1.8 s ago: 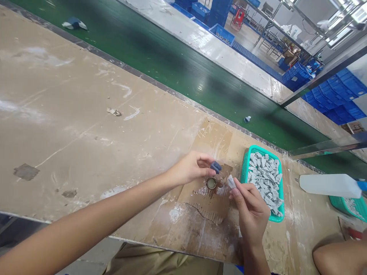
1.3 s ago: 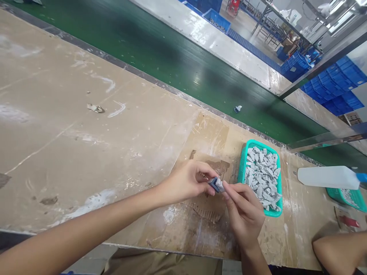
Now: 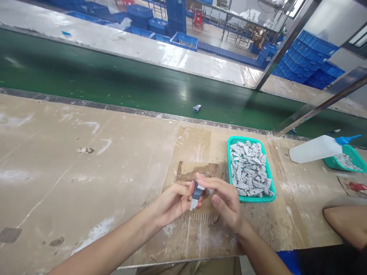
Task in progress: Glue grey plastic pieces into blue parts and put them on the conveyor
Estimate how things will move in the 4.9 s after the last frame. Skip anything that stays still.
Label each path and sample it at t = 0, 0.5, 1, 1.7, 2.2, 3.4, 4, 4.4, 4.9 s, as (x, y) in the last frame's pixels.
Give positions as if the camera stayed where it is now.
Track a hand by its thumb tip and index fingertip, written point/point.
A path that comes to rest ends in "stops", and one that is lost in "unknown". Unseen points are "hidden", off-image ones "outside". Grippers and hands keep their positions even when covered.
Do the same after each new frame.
blue plastic part: (197, 193) (195, 153) (163, 98) (79, 103) stops
blue plastic part: (197, 108) (197, 108) (197, 108) (173, 98) (188, 144) (167, 161) (195, 182) (192, 183) (192, 180)
small grey plastic piece: (201, 186) (194, 149) (162, 101) (133, 102) (85, 102) stops
small grey plastic piece: hidden hidden hidden (254, 151) (214, 178) (179, 190) (194, 182) (190, 180) (198, 177)
left hand: (200, 187)/(201, 187) (192, 151)/(188, 146) (161, 102)/(156, 101) (170, 104)/(168, 102) (184, 141)/(182, 133) (183, 157)/(186, 152) (204, 190)/(204, 181) (205, 188)/(205, 180) (207, 183)/(205, 179)
right hand: (211, 199)/(196, 182) (245, 162)/(236, 157) (237, 155)/(234, 153) (249, 150)/(245, 149) (214, 179)/(208, 171) (203, 192)/(194, 186) (218, 189)/(211, 180) (214, 190)/(204, 181) (212, 187)/(202, 175)

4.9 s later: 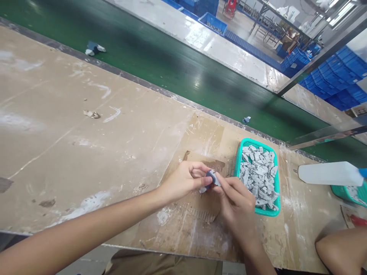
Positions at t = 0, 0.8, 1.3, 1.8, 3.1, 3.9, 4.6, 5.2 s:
blue plastic part: (210, 179) (212, 183) (200, 141) (190, 87) (112, 52) stops
blue plastic part: (247, 119) (247, 119) (247, 119) (247, 119) (186, 139) (177, 152) (208, 187) (211, 188)
small grey plastic piece: (214, 176) (220, 179) (204, 139) (194, 87) (119, 53) stops
small grey plastic piece: hidden hidden hidden (295, 184) (204, 202) (187, 190) (215, 188) (213, 184)
left hand: (217, 184)/(214, 177) (212, 180)/(211, 178) (200, 144)/(200, 138) (192, 89)/(187, 85) (195, 138)/(195, 124) (201, 154)/(202, 148) (213, 196)/(216, 187) (208, 191)/(218, 189)
right hand: (220, 188)/(214, 173) (221, 196)/(215, 173) (240, 179)/(246, 174) (247, 174)/(247, 166) (211, 190)/(204, 180) (207, 191)/(199, 181) (224, 193)/(219, 182) (228, 196)/(216, 186)

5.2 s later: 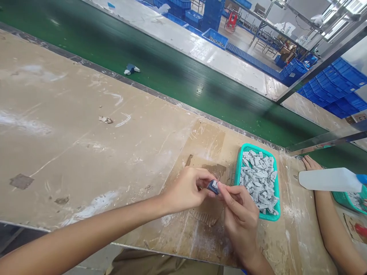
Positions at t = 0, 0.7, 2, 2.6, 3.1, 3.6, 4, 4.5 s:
blue plastic part: (213, 188) (206, 186) (199, 176) (194, 168) (192, 110) (180, 99) (171, 91) (171, 91)
blue plastic part: hidden (307, 140) (307, 140) (307, 140) (307, 140) (307, 140) (305, 126) (357, 130)
small grey plastic piece: (215, 184) (208, 181) (201, 174) (196, 166) (196, 110) (184, 99) (174, 90) (174, 90)
small grey plastic piece: hidden hidden hidden hidden hidden hidden (279, 171) (269, 170)
left hand: (210, 193)/(219, 191) (222, 190)/(220, 189) (227, 196)/(220, 185) (226, 185)/(222, 178) (213, 116)/(208, 109) unknown
right hand: (228, 198)/(218, 186) (233, 198)/(226, 176) (258, 199)/(251, 176) (250, 195)/(245, 174) (251, 176)/(247, 174) (263, 169)/(256, 167) (294, 170)/(270, 166) (278, 171)/(265, 165)

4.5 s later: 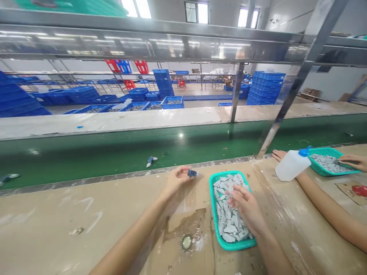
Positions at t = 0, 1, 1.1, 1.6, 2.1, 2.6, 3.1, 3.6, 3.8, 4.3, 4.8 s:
blue plastic part: (192, 173) (103, 234) (101, 235) (117, 235) (124, 235) (162, 250) (168, 257) (160, 250) (153, 260) (133, 227) (156, 174)
small grey plastic piece: (231, 192) (159, 247) (154, 249) (145, 253) (143, 252) (145, 244) (144, 250) (153, 241) (148, 249) (149, 222) (166, 171)
left hand: (194, 176)/(191, 169) (152, 214)/(160, 206) (149, 216)/(157, 210) (150, 222)/(158, 219) (155, 225)/(161, 223) (174, 261)/(175, 251) (177, 266)/(181, 259) (176, 247)/(184, 252) (168, 254)/(178, 261) (158, 224)/(163, 223) (167, 174)/(164, 171)
right hand: (231, 191)/(230, 187) (191, 248)/(184, 237) (192, 248)/(184, 239) (194, 251)/(182, 245) (193, 250)/(177, 244) (196, 248)/(186, 236) (189, 261)/(170, 252) (183, 254)/(174, 239) (180, 262)/(169, 250) (227, 199)/(221, 193) (223, 192)/(223, 197)

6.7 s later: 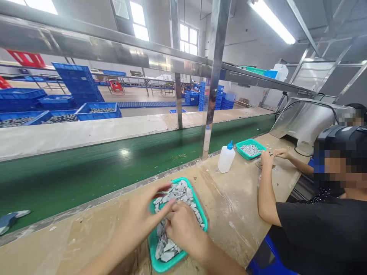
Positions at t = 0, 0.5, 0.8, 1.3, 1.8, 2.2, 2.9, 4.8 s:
white glue bottle with blue nozzle: (227, 159) (228, 157) (222, 163) outside outside outside outside (216, 182)
left hand: (173, 202)/(172, 187) (232, 163)/(224, 152) (229, 168)/(217, 156) outside outside outside outside (198, 195)/(192, 173)

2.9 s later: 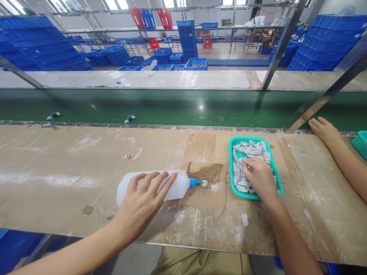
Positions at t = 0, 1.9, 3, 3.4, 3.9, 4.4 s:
blue plastic part: hidden hidden (281, 119) (270, 114) (202, 142) (187, 155)
small grey plastic piece: hidden hidden hidden hidden (250, 155) (210, 177)
white glue bottle with blue nozzle: (156, 188) (310, 159) stops
left hand: (159, 191)/(174, 176) (278, 160)/(277, 137) (284, 123)/(283, 119) (279, 115)/(272, 117) (207, 145)/(208, 144) (185, 160)/(195, 151)
right hand: (246, 164)/(240, 161) (246, 164)/(239, 160) (307, 130)/(308, 126) (274, 146)/(276, 140) (250, 157)/(245, 154) (209, 182)/(212, 174)

